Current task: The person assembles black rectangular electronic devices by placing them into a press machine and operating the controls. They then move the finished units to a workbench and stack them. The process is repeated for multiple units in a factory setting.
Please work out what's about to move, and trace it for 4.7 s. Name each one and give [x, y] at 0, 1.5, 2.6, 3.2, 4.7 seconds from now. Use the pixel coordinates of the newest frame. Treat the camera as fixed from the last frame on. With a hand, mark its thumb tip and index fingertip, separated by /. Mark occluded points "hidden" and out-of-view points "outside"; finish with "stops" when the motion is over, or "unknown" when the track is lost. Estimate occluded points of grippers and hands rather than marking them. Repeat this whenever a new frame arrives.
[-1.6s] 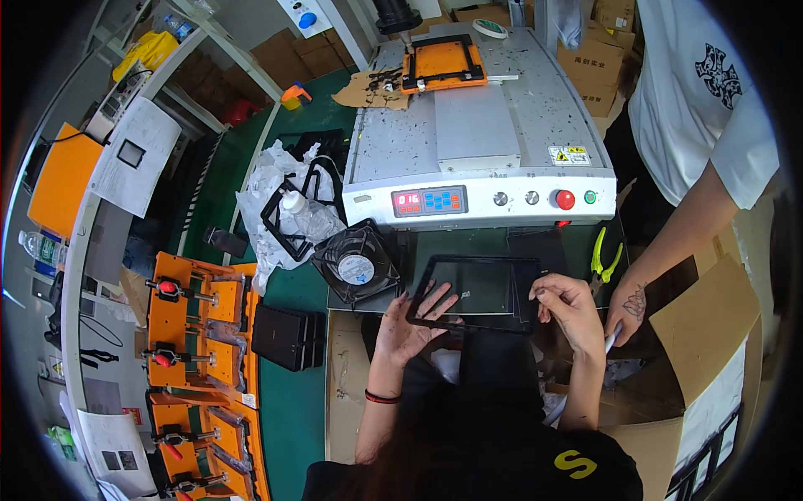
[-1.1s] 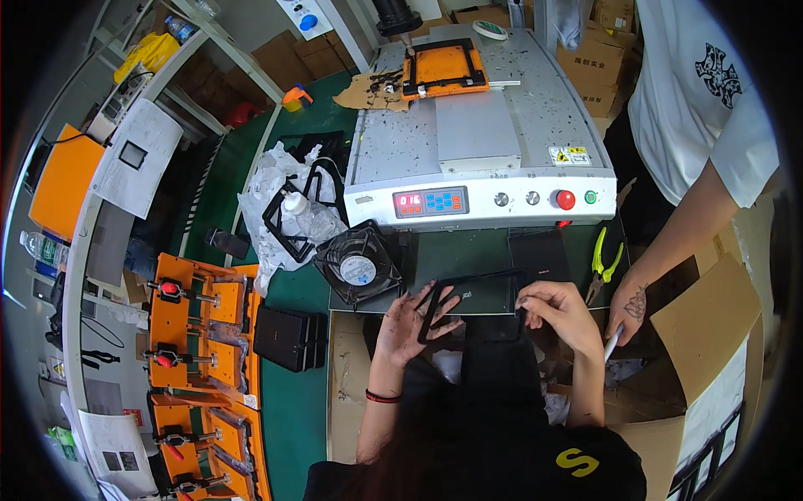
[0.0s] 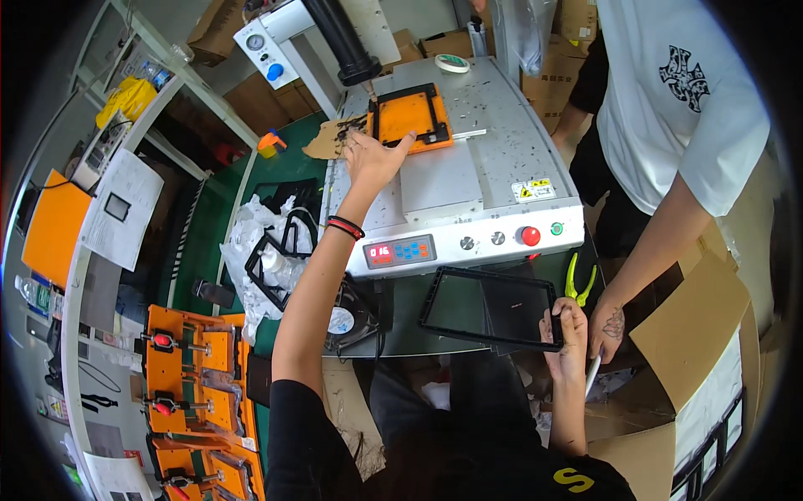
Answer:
black rectangular plastic frame: [492, 308] [520, 206] [404, 140] stops
black rectangular plastic frame: [409, 116] [318, 183] [272, 364] [397, 394] [372, 412]
left hand: [413, 138]/[351, 133] [368, 240]/[281, 191] [336, 414]/[279, 351] [441, 403]/[374, 348] [419, 411]/[428, 377]
right hand: [567, 308]/[553, 310] [564, 219]/[556, 211] [545, 248]/[563, 228] [528, 215]/[561, 187] [543, 252]/[573, 227]

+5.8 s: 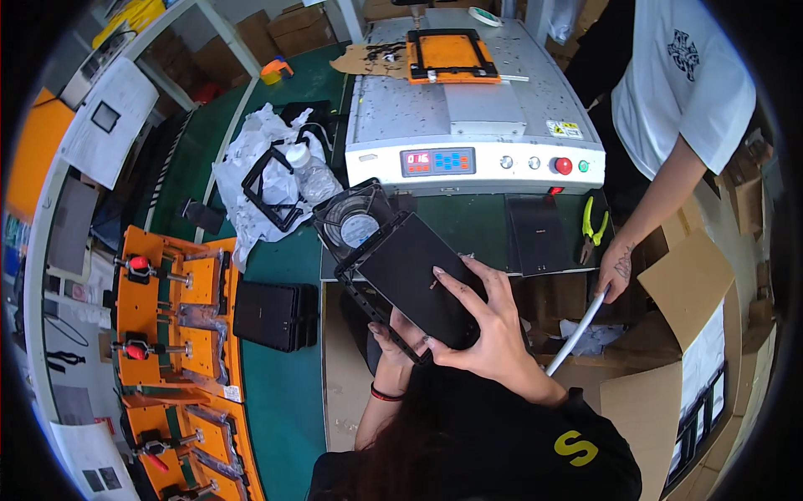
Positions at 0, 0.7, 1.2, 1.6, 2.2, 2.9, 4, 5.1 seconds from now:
black rectangular plastic frame: [399, 288] [402, 291] [410, 291] [262, 371] [229, 438] [251, 442] [242, 436] hidden
black back panel with logo: [420, 282] [405, 290] [410, 291] [262, 371] [229, 438] [251, 443] [240, 438] hidden
red-handled toggle clamp lever: [157, 460] [157, 460] [157, 460] [157, 460] [157, 460] [114, 439] [156, 464] [156, 464]
left hand: [364, 329]/[409, 261] [369, 334]/[421, 259] [368, 303]/[391, 276] [257, 394]/[248, 378] [222, 481]/[212, 484] [82, 438]/[79, 438] outside outside
right hand: [436, 341]/[443, 274] [418, 344]/[424, 280] [429, 294]/[434, 259] [290, 359]/[271, 329] [265, 431]/[253, 430] [279, 435]/[272, 433] [255, 440]/[246, 434] [158, 442]/[162, 436]

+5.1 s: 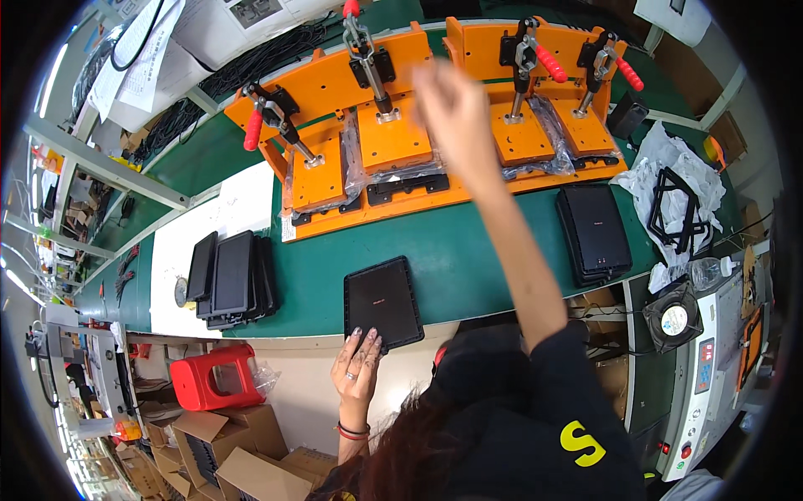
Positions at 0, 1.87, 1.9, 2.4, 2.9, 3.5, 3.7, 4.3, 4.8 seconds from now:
black assembled tablet shell: [383, 304] [644, 255] [639, 239] [610, 221] [595, 227] hidden hidden hidden [595, 223]
left hand: [374, 346]/[378, 338] [587, 159]/[595, 164] [596, 145]/[607, 159] [598, 135]/[598, 145] [585, 169]/[578, 154] [631, 392]/[630, 386] [658, 393]/[646, 389] [647, 394]/[637, 398] [661, 436]/[697, 389]
right hand: [414, 80]/[411, 84] [625, 311]/[641, 303] [629, 309]/[647, 299] [618, 285]/[631, 260] [606, 289]/[618, 262] outside outside outside outside/[648, 489]

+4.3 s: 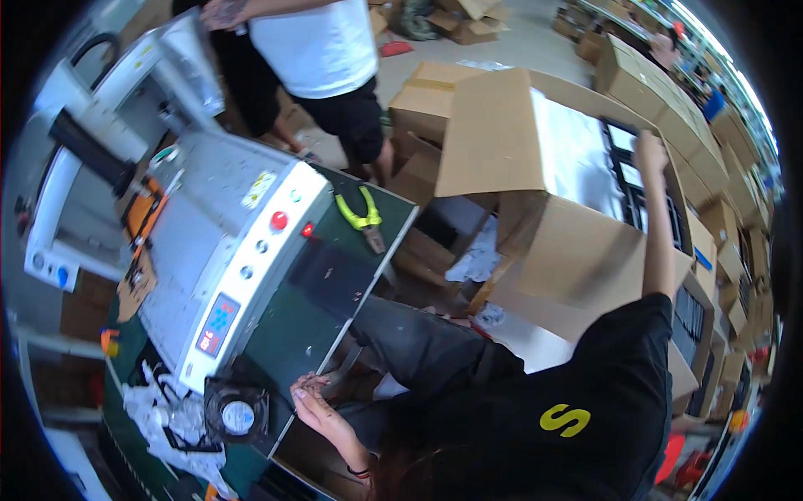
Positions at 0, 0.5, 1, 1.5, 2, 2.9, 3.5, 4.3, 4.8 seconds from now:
black rectangular plastic frame: [627, 144] [245, 413] [262, 451] [293, 388] [302, 322] [304, 365] [333, 280] [330, 275] [325, 273]
left hand: [296, 391]/[309, 375] [305, 476]/[231, 390] outside/[212, 440] [258, 437]/[236, 369] [274, 349]/[284, 353] [248, 387]/[248, 349] [252, 369]/[256, 348] [262, 366]/[266, 356] [245, 345]/[233, 332]
right hand: [640, 137]/[643, 140] [336, 308]/[338, 327] [336, 400]/[314, 381] [370, 377]/[353, 376] [389, 305]/[375, 306] [364, 347]/[345, 345] [400, 249]/[382, 254] [404, 252]/[385, 257] [397, 247]/[379, 252]

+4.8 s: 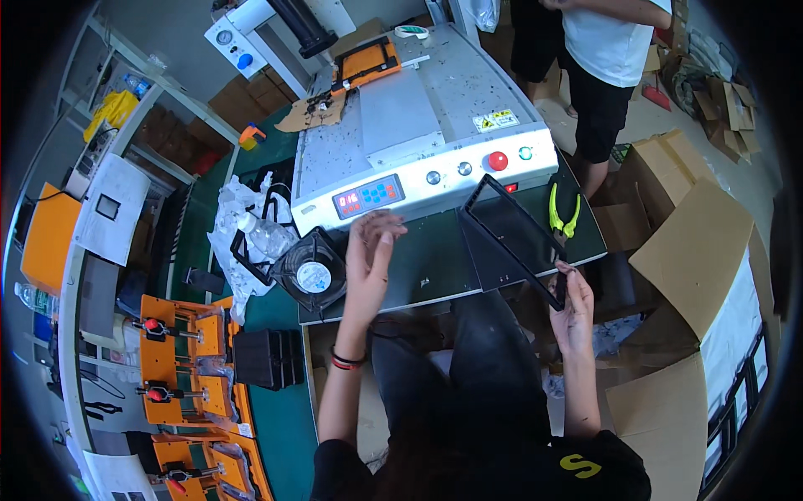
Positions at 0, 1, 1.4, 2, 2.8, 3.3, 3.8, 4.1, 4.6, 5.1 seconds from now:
black rectangular plastic frame: [365, 61] [365, 61] [365, 61] [365, 61] [365, 61] [365, 61] [373, 76] [372, 76] [350, 69] [238, 346]
black rectangular plastic frame: [514, 240] [500, 253] [487, 260] [497, 244] [529, 250] [535, 251] [524, 266] [521, 269] [534, 236] [327, 105]
left hand: [385, 231]/[383, 211] [329, 133]/[331, 130] [333, 133]/[340, 134] [380, 84]/[316, 86] [389, 78]/[321, 69] [388, 80]/[320, 66] [389, 81]/[322, 65] [393, 81]/[327, 62] [368, 67]/[294, 65] [260, 413]/[232, 346]
right hand: [573, 272]/[556, 262] [558, 280]/[542, 274] [554, 280]/[538, 274] [562, 275]/[544, 272] [573, 286]/[558, 284] [573, 291]/[561, 288] [564, 298]/[555, 301] [564, 297]/[555, 301] [597, 277]/[585, 276] [371, 121]/[373, 117]

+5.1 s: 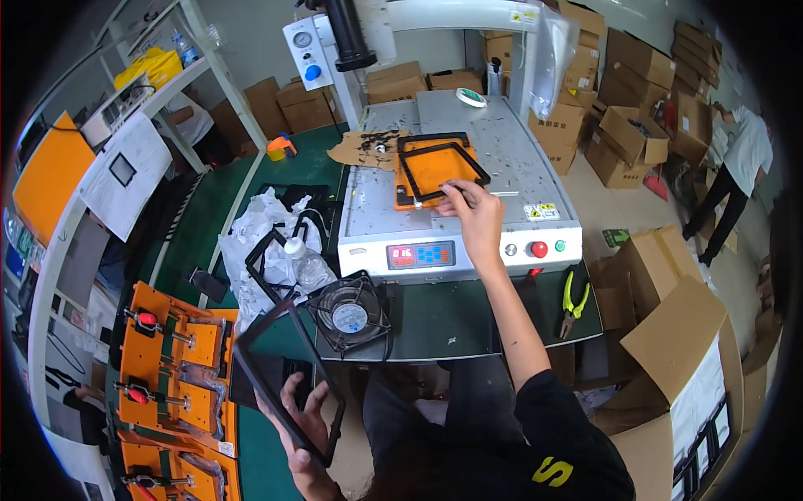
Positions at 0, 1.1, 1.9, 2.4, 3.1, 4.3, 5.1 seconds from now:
black rectangular plastic frame: [289, 380] [380, 351] [458, 411] [465, 411] [399, 402] [419, 384] [408, 383]
black rectangular plastic frame: [444, 172] [436, 156] stops
black back panel with logo: [520, 316] [520, 316] [520, 316] [520, 316] [515, 312] [423, 380] [413, 379]
left hand: [306, 450]/[258, 371] [379, 421]/[322, 343] [474, 460]/[404, 400] [375, 419]/[472, 410] [435, 422]/[437, 375] [401, 437]/[448, 361] [390, 397]/[396, 375]
right hand: [448, 186]/[447, 182] [550, 266]/[570, 246] [486, 442]/[467, 327] [522, 407]/[444, 342] [505, 344]/[535, 314] [440, 443]/[454, 388] [434, 375]/[427, 358]

